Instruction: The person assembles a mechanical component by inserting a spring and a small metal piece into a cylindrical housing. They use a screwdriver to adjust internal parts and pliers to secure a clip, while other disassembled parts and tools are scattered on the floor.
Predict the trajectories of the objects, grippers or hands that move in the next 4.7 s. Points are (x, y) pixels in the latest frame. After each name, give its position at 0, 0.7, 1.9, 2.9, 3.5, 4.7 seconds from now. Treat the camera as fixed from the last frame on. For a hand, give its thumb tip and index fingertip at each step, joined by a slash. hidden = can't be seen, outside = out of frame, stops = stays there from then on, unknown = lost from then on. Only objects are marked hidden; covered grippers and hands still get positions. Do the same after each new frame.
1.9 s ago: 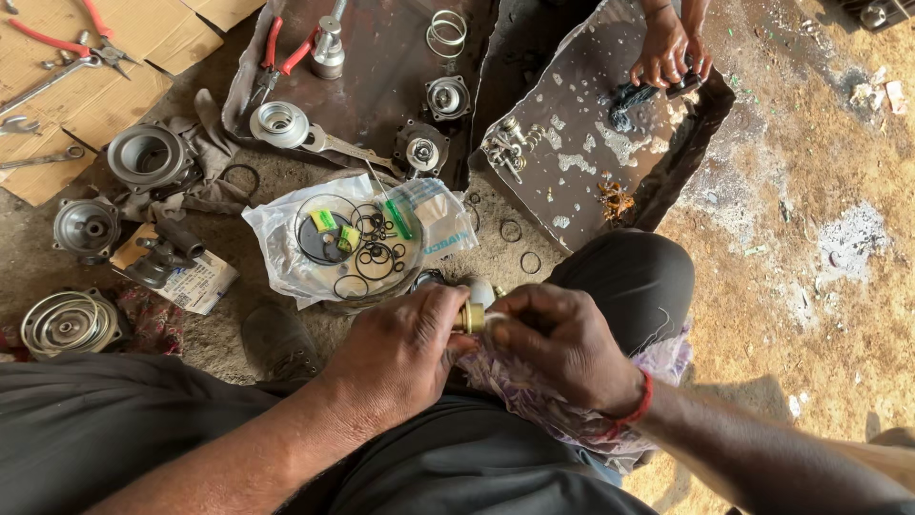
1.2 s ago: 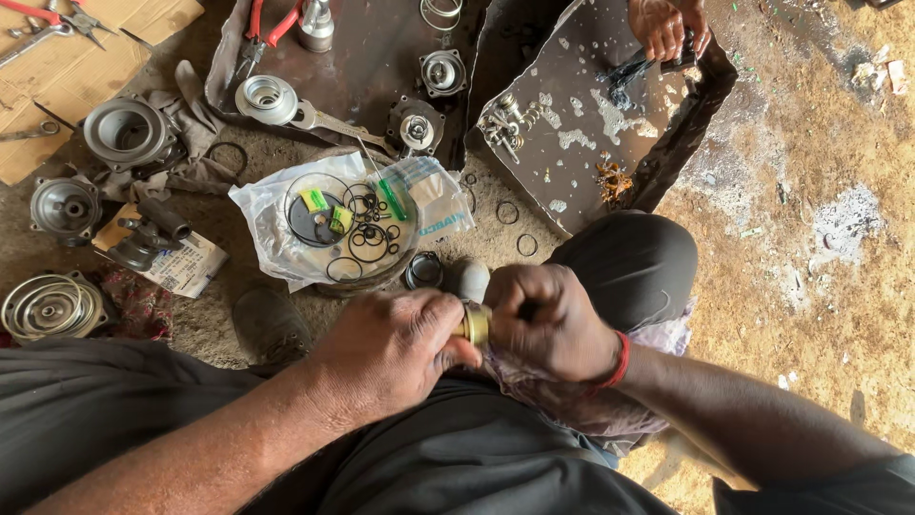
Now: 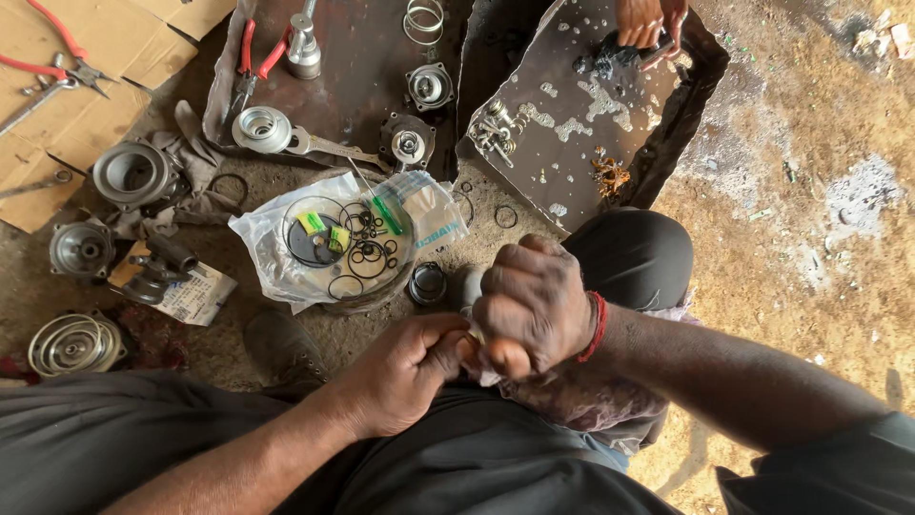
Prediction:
brass cylindrical valve piston: (476, 335) (436, 295) (222, 193) (308, 227) (333, 234) (349, 253)
purple patterned rag: (586, 401) (573, 389) (554, 362) stops
left hand: (477, 346)/(471, 360) (435, 308)/(430, 275) (241, 200)/(265, 210) (329, 248)/(321, 234) (351, 257)/(338, 231) (358, 271)/(349, 241)
right hand: (484, 335)/(484, 309) (655, 359)/(643, 356) (397, 241)/(394, 234) (405, 274)/(404, 265) (364, 218)/(355, 206) (367, 248)/(360, 238)

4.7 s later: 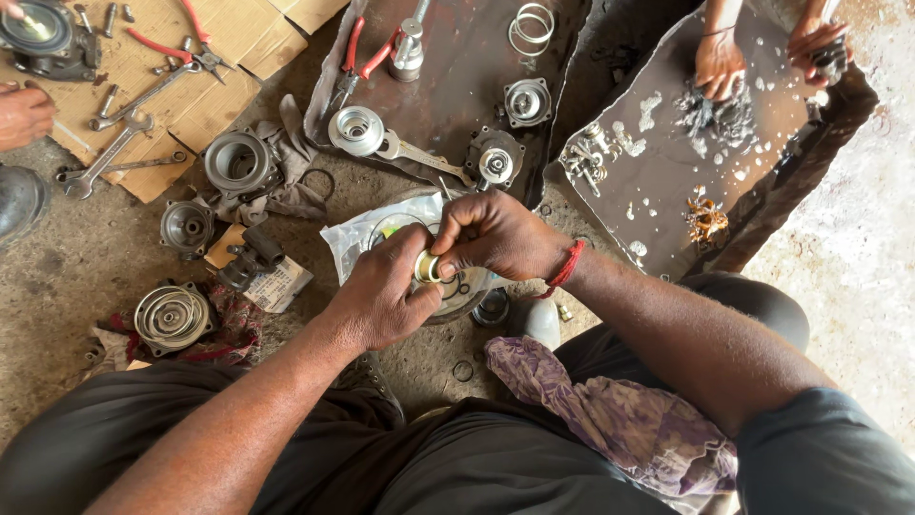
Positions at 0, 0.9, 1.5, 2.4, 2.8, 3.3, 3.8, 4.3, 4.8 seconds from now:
brass cylindrical valve piston: (427, 266) (406, 258) (375, 226) (391, 240) (405, 257) (410, 261) (409, 265) (408, 256) (403, 255)
green-handled screwdriver: hidden hidden (465, 236) (525, 171) (497, 252) (494, 237) (502, 205) (503, 191) (519, 214)
left hand: (432, 286)/(429, 253) (426, 263)/(417, 245) (375, 212)/(392, 227) (370, 213)/(421, 224) (392, 241)/(434, 247) (403, 254)/(435, 247) (419, 268)/(427, 267) (409, 249)/(435, 247) (421, 275)/(424, 252)
right hand: (445, 265)/(440, 253) (453, 283)/(445, 269) (475, 255)/(455, 246) (511, 206)/(512, 165) (485, 276)/(484, 242) (472, 269)/(474, 237) (472, 237)/(493, 217) (490, 211)/(495, 197) (491, 232)/(508, 216)

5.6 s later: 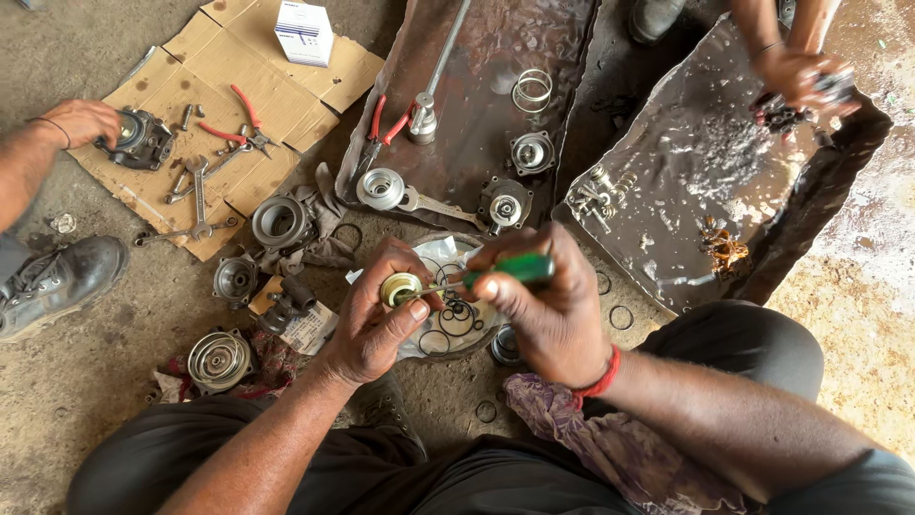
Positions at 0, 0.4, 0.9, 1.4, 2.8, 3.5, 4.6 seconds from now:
brass cylindrical valve piston: (400, 292) (396, 291) (395, 288) (416, 275) (404, 261) (403, 267) (409, 268)
green-handled screwdriver: (509, 270) (511, 262) (512, 261) (541, 192) hidden (490, 296) hidden
left hand: (421, 303)/(426, 286) (415, 305)/(423, 284) (411, 303)/(420, 282) (445, 286)/(428, 264) (430, 269)/(419, 259) (429, 276)/(414, 263) (434, 278)/(417, 265)
right hand: (491, 284)/(506, 268) (497, 272)/(508, 256) (503, 269)/(513, 258) (540, 196)/(524, 205) (488, 303)/(478, 298) (497, 305)/(482, 300) (488, 313)/(480, 306)

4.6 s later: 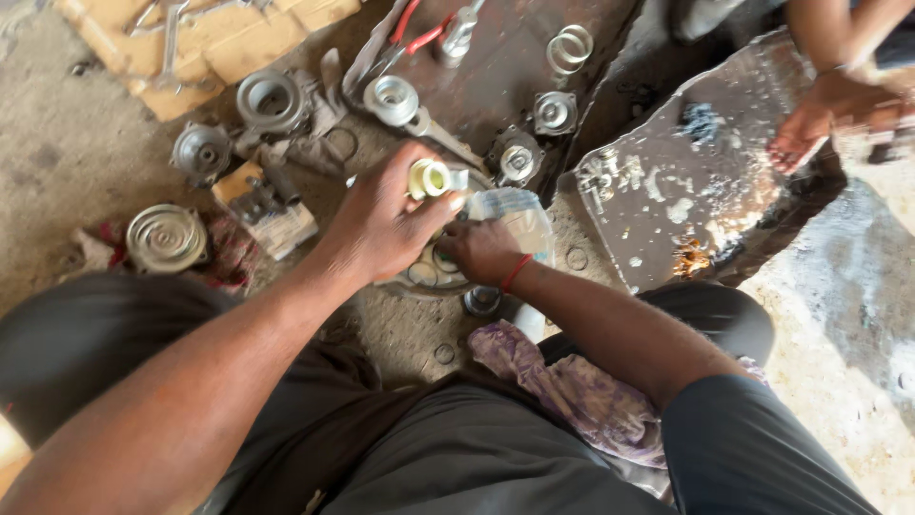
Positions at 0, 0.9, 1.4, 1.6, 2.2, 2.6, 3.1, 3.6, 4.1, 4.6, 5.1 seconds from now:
brass cylindrical valve piston: (427, 179) (416, 182) (435, 181) (419, 179) (425, 197) (425, 198) (431, 196) (424, 193) (397, 154) (389, 154) (400, 163)
green-handled screwdriver: hidden hidden hidden (443, 236) (462, 193) (464, 215) (497, 202) (478, 233) (477, 209) (438, 253) (438, 253)
left hand: (456, 197)/(434, 180) (444, 206)/(433, 195) (463, 201)/(441, 182) (449, 202)/(434, 185) (453, 228)/(436, 200) (445, 222)/(438, 196) (457, 222)/(442, 192) (438, 213)/(431, 189) (444, 168)/(419, 147) (436, 169)/(417, 159) (444, 179)/(421, 173)
right hand: (452, 258)/(446, 249) (474, 245)/(462, 236) (454, 250)/(453, 243) (448, 243)/(442, 231) (449, 206)/(443, 186) (457, 227)/(437, 192) (478, 215)/(457, 200) (476, 245)/(435, 195) (489, 216)/(465, 199) (448, 232)/(441, 226) (437, 223)/(431, 208)

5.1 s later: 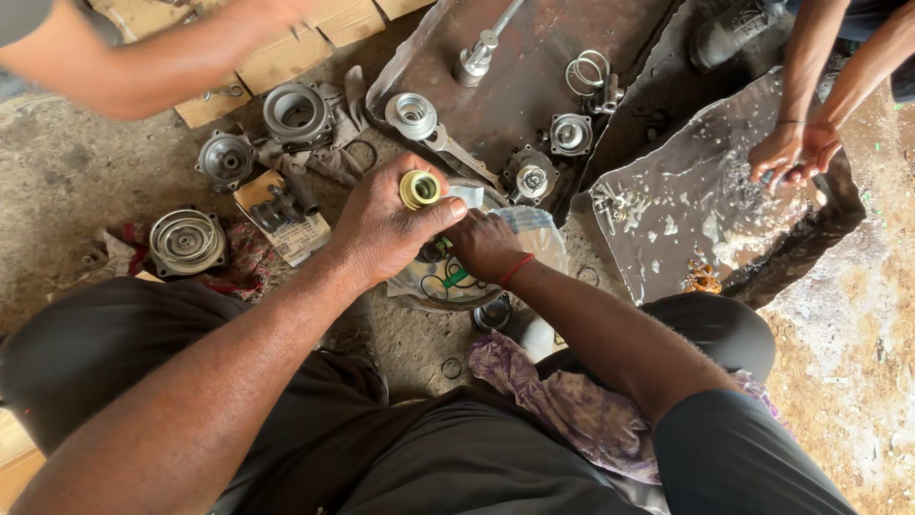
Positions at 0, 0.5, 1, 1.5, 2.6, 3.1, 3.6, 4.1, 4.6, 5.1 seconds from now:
brass cylindrical valve piston: (419, 189) (419, 190) (443, 208) (451, 205) (451, 202) (452, 203) (451, 221) (447, 209) (447, 205) (442, 218)
small yellow-green grease sachet: (455, 233) (463, 222) (467, 196) (472, 193) (467, 200) (501, 217) (496, 242) (492, 266) (521, 236) (522, 229)
left hand: (461, 206)/(439, 199) (454, 207)/(439, 204) (464, 233)/(455, 206) (455, 213)/(463, 202) (452, 226)/(437, 208) (447, 224)/(437, 207) (440, 236)/(449, 206) (419, 200)/(428, 198) (434, 216)/(453, 222) (425, 209)/(445, 250)
right hand: (452, 244)/(447, 229) (469, 226)/(468, 213) (478, 205)/(478, 196) (479, 201)/(483, 192) (484, 206)/(482, 196) (503, 228)/(489, 208) (514, 247)/(467, 218) (502, 273)/(457, 221) (517, 256)/(497, 185) (538, 245)/(489, 181)

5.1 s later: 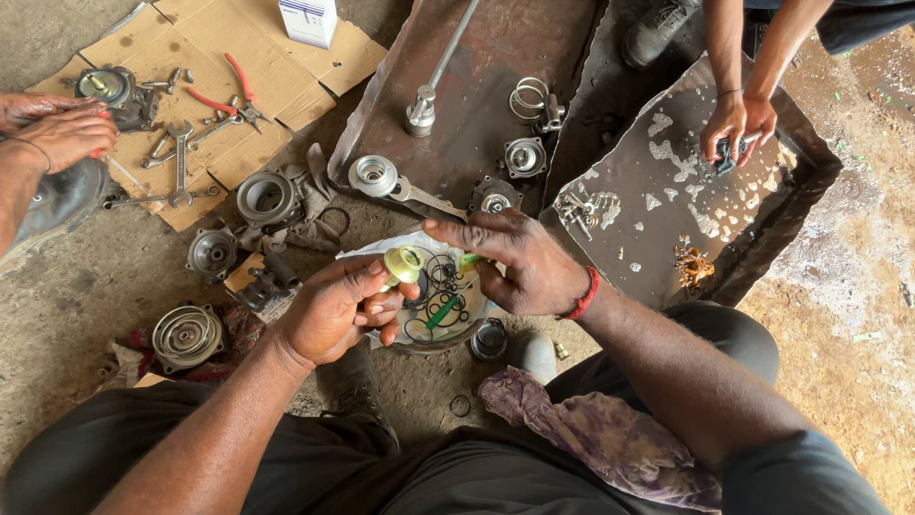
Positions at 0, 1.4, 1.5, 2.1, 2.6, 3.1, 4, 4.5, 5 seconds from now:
brass cylindrical valve piston: (400, 266) (409, 270) (408, 267) (349, 205) (371, 222) (407, 256) (517, 186) (518, 201) (511, 208)
small yellow-green grease sachet: (470, 260) (466, 258) (464, 257) (446, 310) (446, 310) (446, 310) hidden hidden hidden
left hand: (382, 262)/(410, 294) (401, 276)/(417, 255) (401, 276)/(417, 255) (343, 223)/(348, 221) (362, 237)/(359, 222) (403, 256)/(397, 256) (416, 259)/(412, 265) (396, 265)/(392, 259) (401, 272)/(392, 267)
right hand: (492, 271)/(427, 226) (475, 267)/(454, 246) (473, 266)/(452, 245) (449, 306)/(443, 293) (450, 296)/(442, 287) (466, 223)/(459, 217) (514, 189)/(511, 176) (516, 207)/(514, 194) (511, 212)/(510, 199)

